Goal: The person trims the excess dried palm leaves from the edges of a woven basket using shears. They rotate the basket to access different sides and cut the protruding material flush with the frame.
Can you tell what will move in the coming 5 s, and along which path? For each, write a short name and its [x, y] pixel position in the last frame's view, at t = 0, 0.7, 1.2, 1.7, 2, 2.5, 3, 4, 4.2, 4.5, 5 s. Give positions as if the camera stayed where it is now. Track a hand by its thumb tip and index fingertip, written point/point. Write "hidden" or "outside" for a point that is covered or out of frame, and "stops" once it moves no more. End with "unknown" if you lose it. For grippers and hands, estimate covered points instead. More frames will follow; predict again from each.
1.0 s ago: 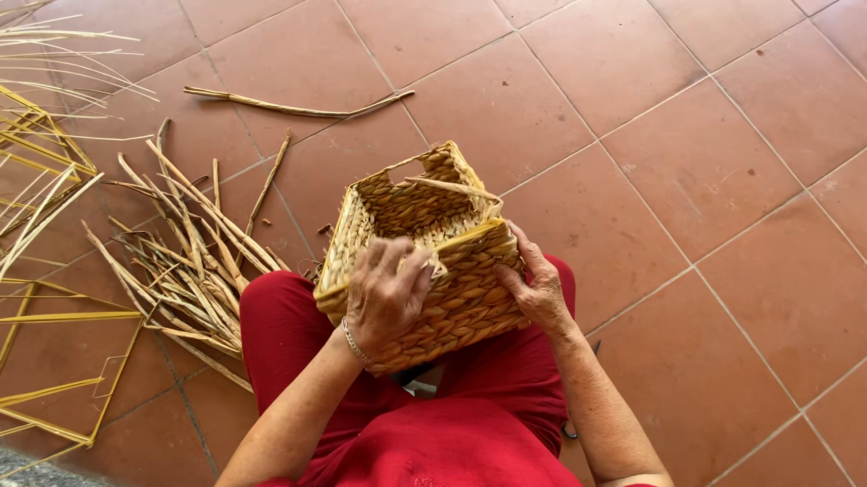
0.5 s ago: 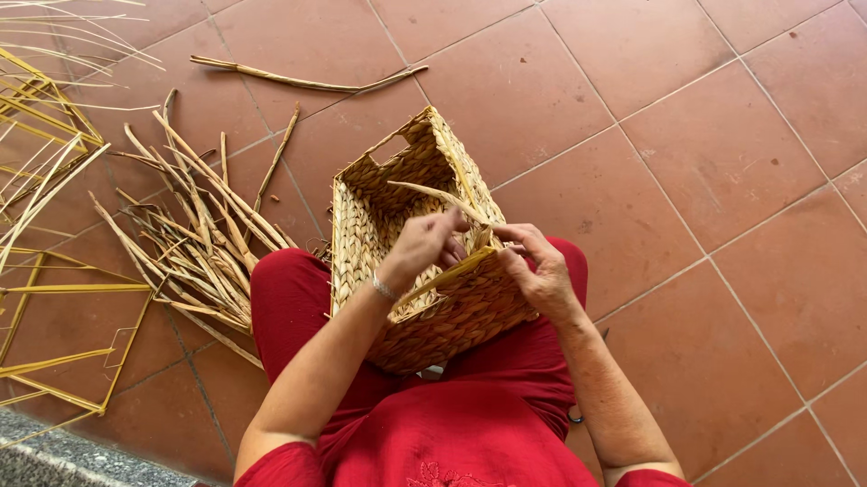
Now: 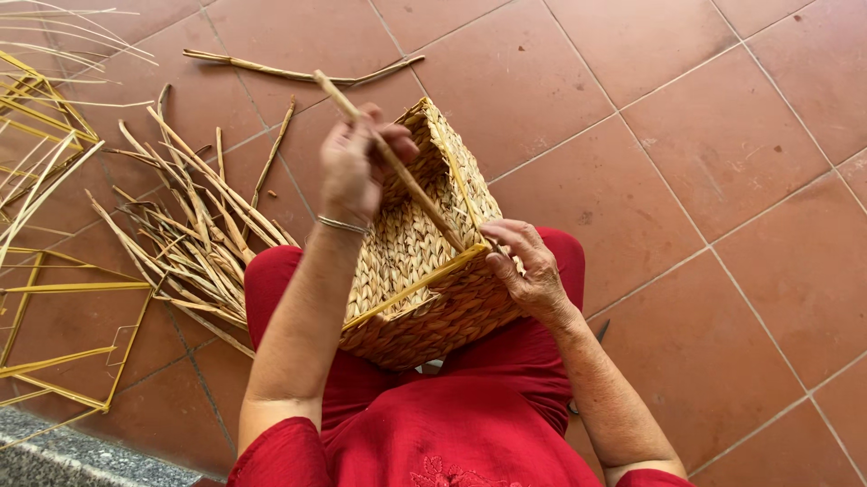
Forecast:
woven rectangular basket: [423, 243] [424, 253] [427, 251] [429, 250] [426, 245] [419, 238] [421, 224] stops
dried palm leaf weaving strand: [389, 154] [454, 244] [463, 247] [477, 244] [487, 231] [486, 229] [563, 239] [633, 168] [607, 175] [605, 176] [573, 141]
left hand: [359, 116]/[377, 113] [455, 243]/[461, 237] [464, 246]/[460, 243] [467, 248]/[465, 244] [462, 230]/[450, 199] [467, 263]/[453, 224] [469, 259]/[462, 228] [467, 226]/[464, 218] [485, 236]/[481, 222] [479, 227]/[482, 220] [449, 223]/[445, 217]
right hand: [487, 255]/[487, 224] [477, 272]/[477, 248] [483, 273]/[482, 247] [490, 248]/[481, 241] [510, 227]/[502, 228] [558, 197]/[550, 211] [670, 206]/[657, 218] [520, 202]/[515, 204] [529, 202]/[518, 209] [530, 203]/[517, 211] [492, 208]/[503, 203]

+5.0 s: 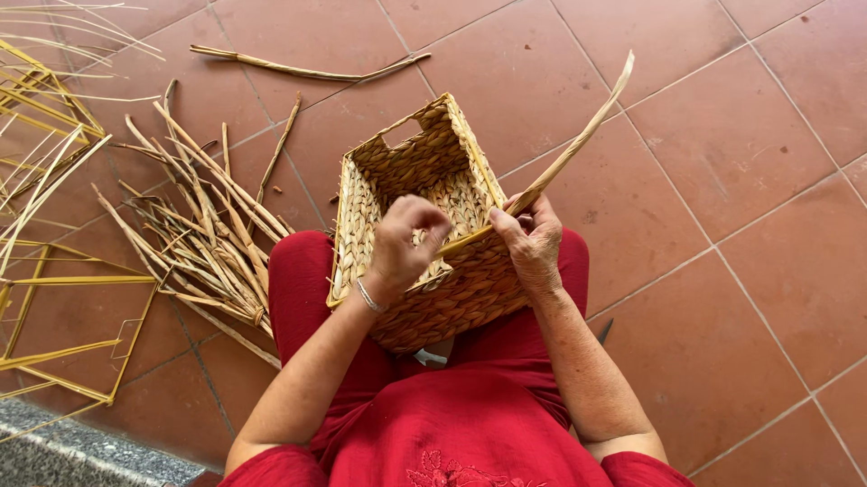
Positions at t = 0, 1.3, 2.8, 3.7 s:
woven rectangular basket: [428, 230] [407, 263] [410, 263] [403, 266]
dried palm leaf weaving strand: [576, 145] [607, 141] [569, 108] [558, 172]
left hand: [454, 228]/[449, 222] [507, 210]/[512, 196] [500, 200]/[503, 193] [494, 202]/[497, 197]
right hand: [496, 212]/[507, 207] [520, 212]/[523, 196] [511, 201]/[513, 198] [509, 205]/[505, 197]

